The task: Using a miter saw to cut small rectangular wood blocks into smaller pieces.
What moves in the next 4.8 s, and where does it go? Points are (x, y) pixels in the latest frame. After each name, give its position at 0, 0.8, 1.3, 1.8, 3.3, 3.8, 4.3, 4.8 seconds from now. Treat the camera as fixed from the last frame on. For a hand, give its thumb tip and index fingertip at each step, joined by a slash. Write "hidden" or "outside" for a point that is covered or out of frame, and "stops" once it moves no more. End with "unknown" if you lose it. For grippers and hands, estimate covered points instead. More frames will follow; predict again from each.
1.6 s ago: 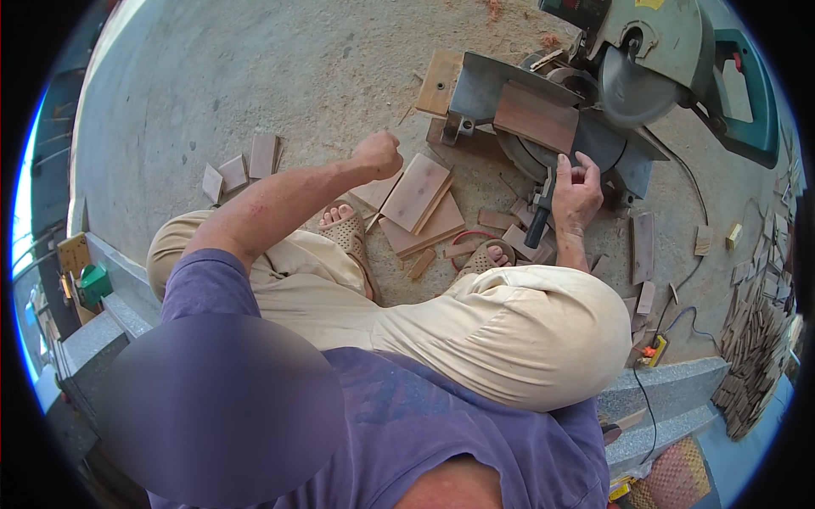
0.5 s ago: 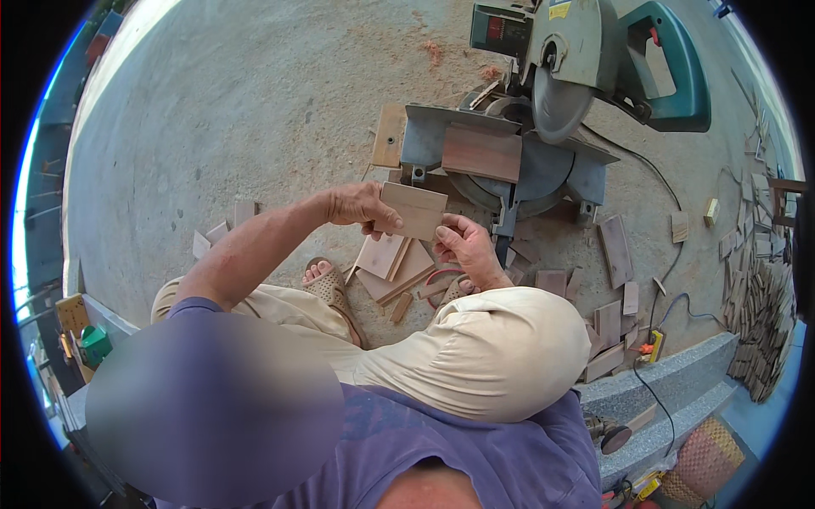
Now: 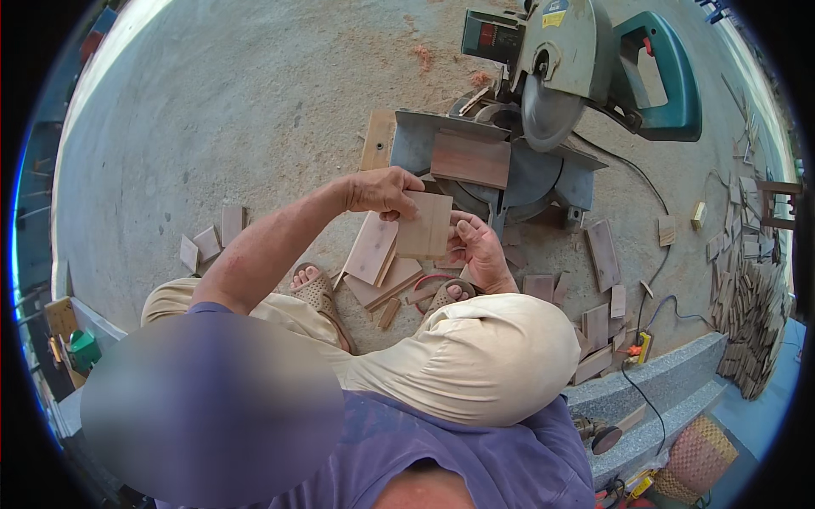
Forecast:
miter saw with green handle: (569, 53) (569, 53) (569, 53) (569, 53) (567, 77) (553, 133) (553, 138) (551, 142)
small tan wood template block: (424, 225) (460, 157) (467, 151) (470, 152) (478, 153) stops
reddish-brown wood block: (470, 160) (470, 160) (461, 167) (459, 172) (486, 179) (474, 180) stops
left hand: (423, 215)/(417, 210) (442, 188)/(429, 179) (438, 172)/(432, 185) (444, 156)/(454, 175) (462, 155)/(463, 178) stops
right hand: (451, 226)/(444, 222) (477, 194)/(495, 176) (483, 182)/(495, 164) (481, 181)/(493, 165) (667, 35)/(653, 54) (661, 157)/(648, 140) (656, 167)/(646, 145) (654, 173)/(646, 149)

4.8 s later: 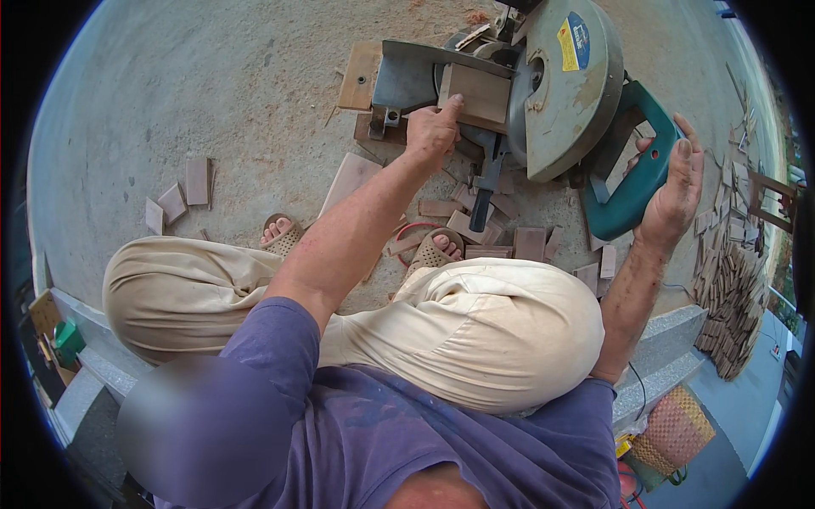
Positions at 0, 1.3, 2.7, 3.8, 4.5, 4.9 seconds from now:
miter saw with green handle: (569, 87) (586, 11) outside stops
small tan wood template block: (479, 94) (438, 86) (204, 151) (191, 147) (197, 139) (227, 123)
reddish-brown wood block: (478, 121) (435, 121) (157, 184) stops
pale wood block with knots: (352, 182) (352, 182) (321, 180) (302, 169) (347, 203) (587, 192)
narrow reddish wood offcut: hidden (513, 110) (513, 110) (513, 110) (513, 110) (560, 133)
left hand: (461, 95)/(458, 121) (424, 83)/(416, 94) (190, 151)/(184, 159) (180, 144)/(174, 155) (184, 140)/(176, 149) (212, 123)/(204, 130)
right hand: (683, 142)/(673, 115) (702, 14)/(681, 9) (358, 182)/(337, 161) (320, 204)/(326, 167) (368, 180)/(372, 179) (589, 207)/(586, 212)

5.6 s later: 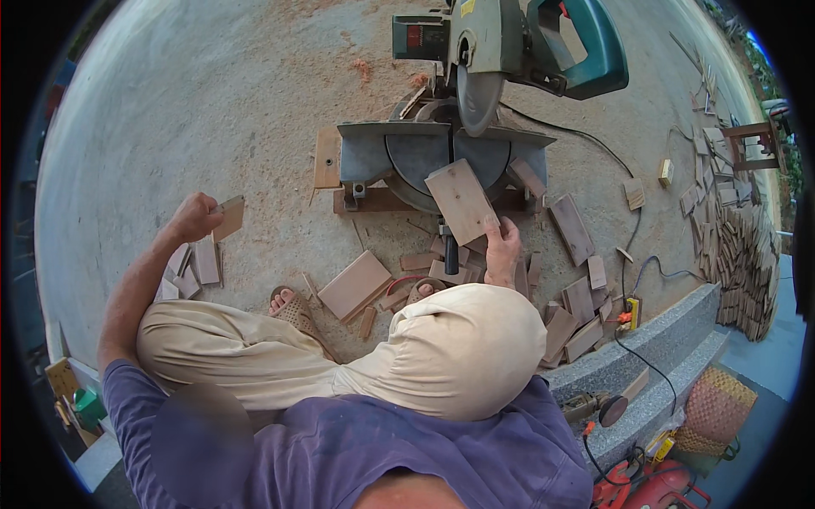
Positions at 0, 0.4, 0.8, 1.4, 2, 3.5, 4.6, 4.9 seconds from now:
small tan wood template block: (228, 218) (234, 215) (231, 218) (228, 221) (230, 217) (417, 151) (417, 150) (424, 153)
pale wood block with knots: (462, 201) (454, 181) (470, 192) (461, 203) (427, 171) (417, 172) (424, 174) (445, 171)
left hand: (216, 216)/(210, 219) (220, 216)/(216, 215) (218, 218)/(213, 218) (217, 220)/(212, 220) (217, 217)/(212, 218) (403, 167)/(416, 181) (401, 159)/(416, 178) (408, 160)/(418, 183)
right hand: (493, 214)/(506, 211) (485, 189)/(479, 193) (481, 222)/(478, 213) (494, 230)/(489, 212) (447, 204)/(456, 179) (424, 179)/(433, 153) (441, 174)/(453, 156) (627, 89)/(618, 88)

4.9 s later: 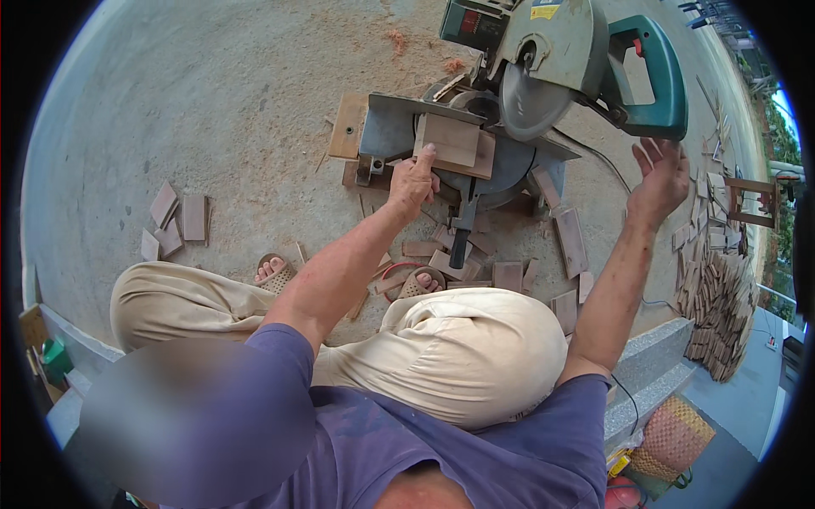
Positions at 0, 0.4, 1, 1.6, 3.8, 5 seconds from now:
miter saw with green handle: (553, 48) (558, 77) (542, 128) (539, 135) (558, 47) (558, 47)
small tan wood template block: (451, 140) (458, 140) (459, 139) (459, 140) (240, 183) (211, 218)
pale wood block with knots: (469, 163) (474, 167) (459, 168) (457, 167) (214, 198) (190, 212)
plain pinkish wood block: (383, 263) (383, 263) (383, 263) (383, 263) (383, 263) (532, 223)
narrow pale wood offcut: hidden hidden hidden hidden (490, 155) (563, 181)
left hand: (434, 145)/(437, 169) (435, 144)/(437, 178) (442, 144)/(440, 187) (442, 144)/(439, 186) (238, 168)/(236, 171) (213, 235)/(203, 221)
right hand: (670, 134)/(660, 129) (669, 52)/(648, 55) (650, 167)/(647, 140) (640, 184)/(640, 155) (671, 172)/(655, 164) (536, 239)/(529, 237)

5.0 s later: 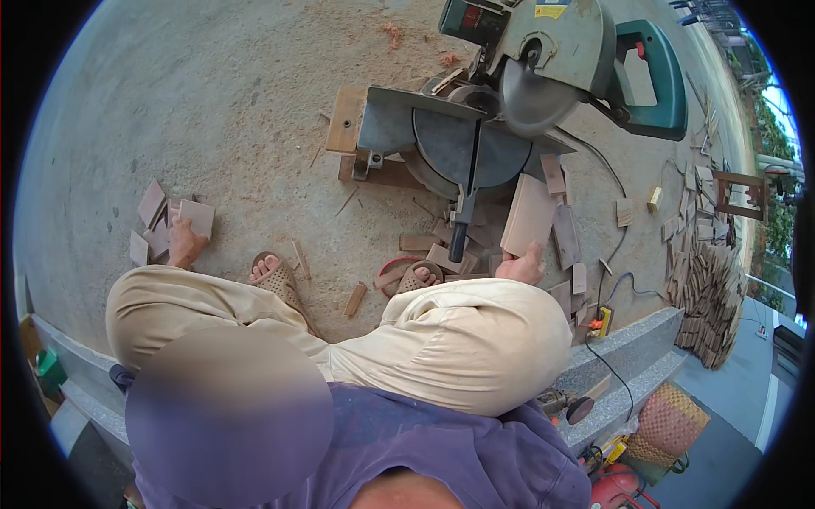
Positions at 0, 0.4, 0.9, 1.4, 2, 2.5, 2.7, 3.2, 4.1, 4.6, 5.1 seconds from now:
small tan wood template block: (196, 219) (199, 218) (201, 216) (223, 215) (225, 218) (229, 201) (249, 176) (378, 154) (435, 135) (440, 136) (448, 136)
plain pinkish wood block: (528, 216) (501, 206) (462, 156) (454, 140) (454, 140) (454, 140) (454, 140) (454, 140) (476, 146) (476, 149) (482, 151)
narrow pale wood offcut: (553, 173) (575, 193) stops
left hand: (198, 237)/(188, 223) (202, 237)/(191, 220) (205, 236)/(194, 221) (234, 238)/(216, 222) (212, 223)/(212, 239) (232, 196)/(230, 200) (239, 184)/(243, 183) (369, 166)/(373, 165) (417, 141)/(418, 166) (422, 135)/(419, 152) (426, 139)/(427, 154)
right hand: (528, 231)/(521, 229) (489, 226)/(485, 225) (440, 168)/(426, 172) (460, 161)/(448, 162) (396, 226)/(391, 227) (401, 222)/(399, 221) (395, 223)/(393, 217) (433, 217)/(433, 211) (467, 172)/(486, 154) (468, 176)/(481, 159) (479, 174)/(493, 162)

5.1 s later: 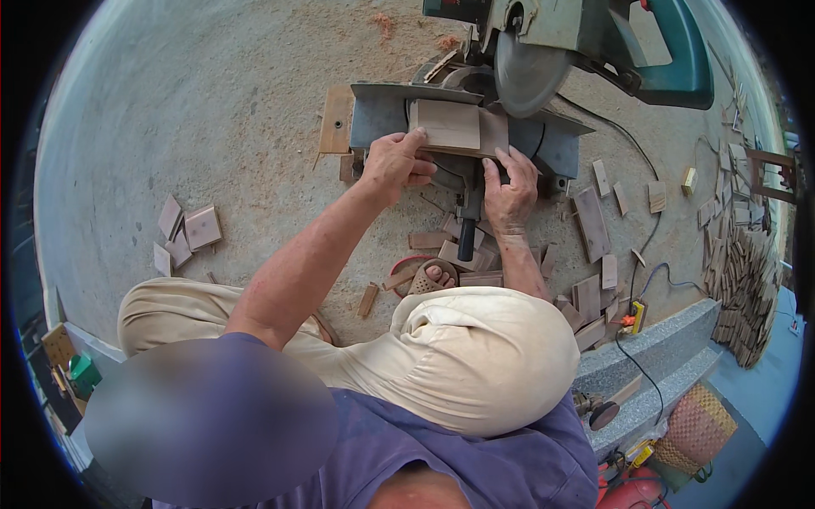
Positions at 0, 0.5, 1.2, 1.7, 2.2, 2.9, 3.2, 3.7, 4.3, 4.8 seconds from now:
miter saw with green handle: (541, 19) (541, 19) (541, 19) (541, 19) (541, 19) (541, 19) (539, 39) (537, 101) (544, 87) (550, 68)
plain pinkish wood block: (484, 137) (484, 146) (464, 148) (465, 141) (461, 143) (482, 142) (478, 143) (458, 151) (465, 151) (471, 152)
left hand: (423, 130)/(428, 145) (423, 145)/(421, 164) (425, 158)/(407, 152) (422, 148)/(411, 139) (418, 133)/(426, 154) (431, 126)/(432, 150) (432, 124)/(435, 145) (433, 124)/(436, 146) (426, 122)/(436, 148) (416, 122)/(434, 147)
right hand: (487, 163)/(501, 149) (490, 163)/(501, 152) (475, 163)/(483, 138) (459, 154)/(476, 134) (459, 151)/(474, 131) (706, 78)/(687, 70) outside/(646, 0) (646, 131)/(648, 104) (664, 109)/(656, 83) (678, 80)/(658, 56)

